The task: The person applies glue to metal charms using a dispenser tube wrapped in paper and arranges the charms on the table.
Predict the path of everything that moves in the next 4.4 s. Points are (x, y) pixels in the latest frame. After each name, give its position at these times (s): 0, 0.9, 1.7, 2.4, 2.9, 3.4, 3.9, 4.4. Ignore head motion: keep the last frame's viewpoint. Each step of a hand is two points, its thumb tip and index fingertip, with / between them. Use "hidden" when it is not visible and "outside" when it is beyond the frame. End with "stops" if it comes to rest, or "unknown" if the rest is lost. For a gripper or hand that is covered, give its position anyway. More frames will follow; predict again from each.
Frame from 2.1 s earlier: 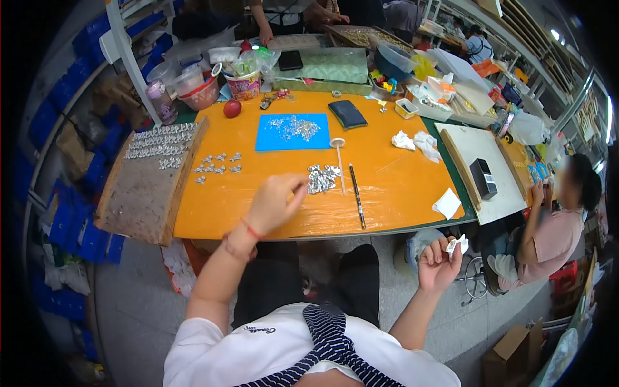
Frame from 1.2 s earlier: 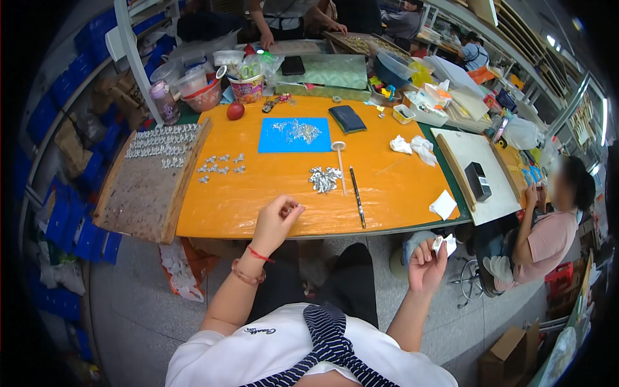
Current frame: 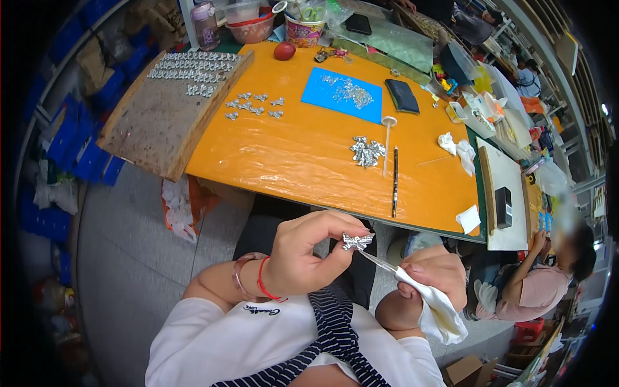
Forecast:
glue tube wrapped in white paper: (426, 295) (411, 286) (408, 291) (406, 293) (407, 295) (402, 298) (397, 297) (405, 295)
right hand: (379, 279)/(408, 269) (384, 268)/(403, 262) (382, 267)/(400, 268) (382, 270)/(399, 270) (373, 274)/(398, 270) (376, 274)/(394, 272) (365, 278)/(388, 273) (385, 269)/(398, 271)

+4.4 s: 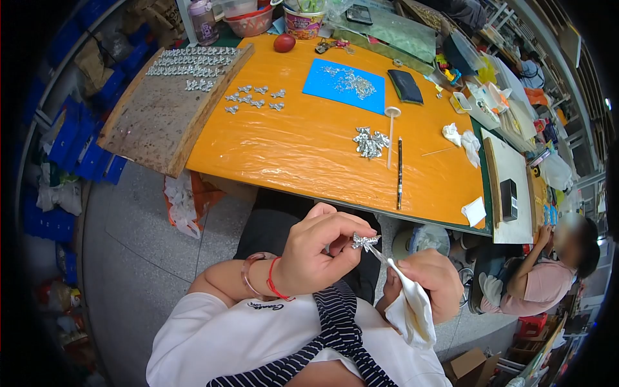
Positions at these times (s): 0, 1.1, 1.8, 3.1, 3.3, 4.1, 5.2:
glue tube wrapped in white paper: (411, 292) (421, 294) (424, 291) (431, 289) (431, 289) (424, 288) (423, 290)
left hand: (356, 243)/(368, 234) (353, 246)/(364, 234) (358, 248)/(370, 236) (358, 242)/(366, 235) (355, 245)/(363, 239) stops
right hand: (390, 266)/(403, 267) (385, 277)/(412, 271) (396, 268)/(413, 262) (398, 272)/(429, 255) (389, 273)/(415, 261) (381, 269)/(403, 260) (381, 269)/(403, 262)

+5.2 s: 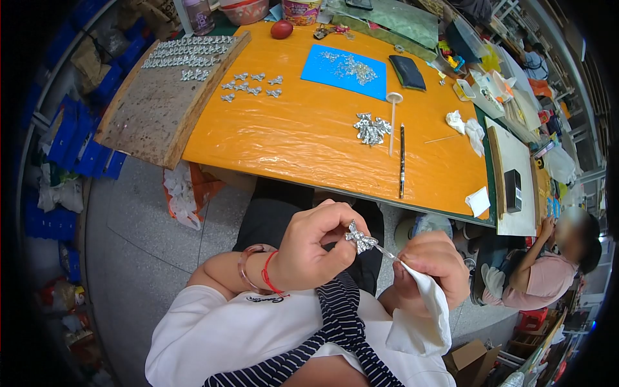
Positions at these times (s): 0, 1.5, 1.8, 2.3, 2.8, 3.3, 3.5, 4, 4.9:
glue tube wrapped in white paper: (427, 287) (424, 286) (424, 289) (423, 287) (463, 268) (454, 263) (455, 264) (444, 276) (434, 284)
silver bow-shaped metal charm: (359, 239) (360, 233) (363, 233) (366, 234) (362, 231) (363, 231) (366, 231) (368, 232) (373, 233)
left hand: (351, 240)/(361, 234) (360, 238)/(364, 229) (363, 237)/(367, 228) (364, 238)/(368, 230) (360, 236)/(366, 225) (361, 236)/(366, 224) (363, 234)/(368, 224) (364, 237)/(370, 224) (366, 235)/(374, 224)
right hand: (382, 264)/(405, 257) (385, 260)/(408, 255) (385, 262)/(408, 257) (386, 264)/(409, 259) (440, 251)/(447, 238) (466, 263)/(424, 238) (459, 260)/(431, 234) (416, 263)/(432, 255) (408, 268)/(419, 265)

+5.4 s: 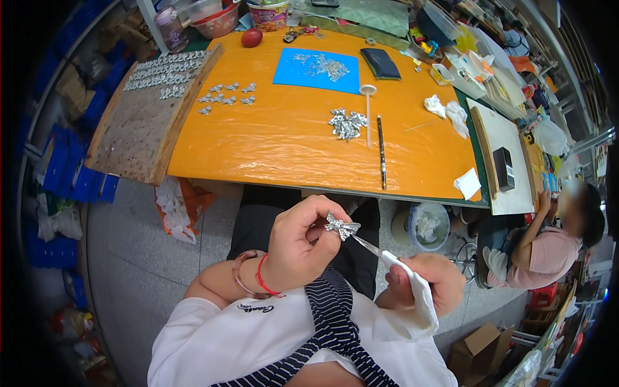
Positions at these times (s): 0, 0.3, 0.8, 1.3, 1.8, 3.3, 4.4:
glue tube wrapped in white paper: (411, 280) (409, 280) (410, 278) (412, 282) (413, 289) (413, 289) (440, 186)
silver bow-shaped metal charm: (341, 227) (344, 228) (347, 231) (349, 234) (351, 237) (352, 229) (274, 157)
left hand: (336, 228)/(342, 219) (338, 229)/(345, 220) (341, 233)/(348, 221) (343, 237)/(351, 225) (345, 239)/(353, 230) (350, 234)/(355, 222) (269, 162)/(274, 156)
right hand: (380, 266)/(399, 261) (377, 269)/(398, 262) (378, 266)/(400, 263) (379, 273)/(401, 268) (379, 279)/(400, 272) (381, 277)/(404, 275) (429, 176)/(428, 179)

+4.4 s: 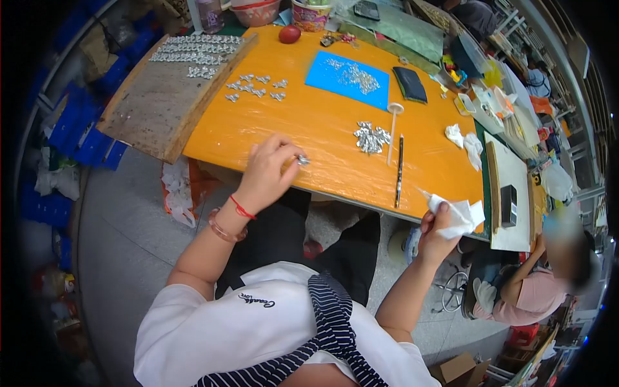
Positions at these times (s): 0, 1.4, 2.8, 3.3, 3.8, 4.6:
glue tube wrapped in white paper: (453, 214) (453, 200) (463, 198) (458, 196) (458, 204) (474, 261)
silver bow-shaped metal charm: (302, 159) hidden hidden (260, 101) stops
silver bow-shaped metal charm: hidden hidden (361, 130) (359, 126) (401, 172) (429, 217)
left hand: (294, 162)/(300, 158) (251, 103)/(258, 80) (358, 127)/(364, 118) (358, 123)/(362, 114) (399, 166)/(403, 162) (422, 213)/(426, 205)
right hand: (444, 203)/(443, 205) (453, 194)/(446, 194) (464, 193)/(457, 191) (453, 188)/(450, 181) (454, 195)/(449, 187) (441, 241)/(461, 232)

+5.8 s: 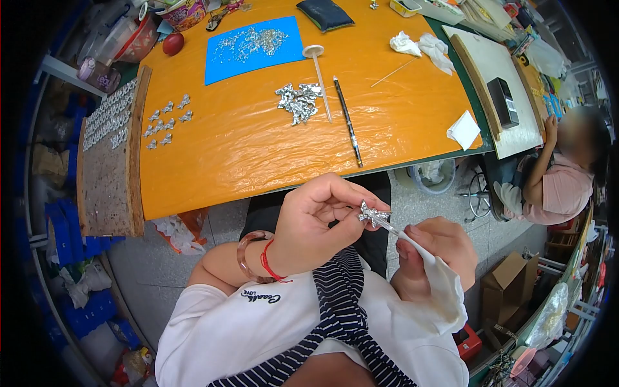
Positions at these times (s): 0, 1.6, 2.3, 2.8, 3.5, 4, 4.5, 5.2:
glue tube wrapped in white paper: (433, 269) (432, 283) (438, 282) (438, 280) (460, 285) (449, 276) (445, 268) (444, 271)
right hand: (382, 239)/(407, 231) (397, 249)/(410, 246) (394, 247)/(412, 246) (388, 244)/(415, 244) (402, 259)/(440, 251) (393, 249)/(423, 243) (391, 242)/(419, 240) (391, 241)/(415, 240)

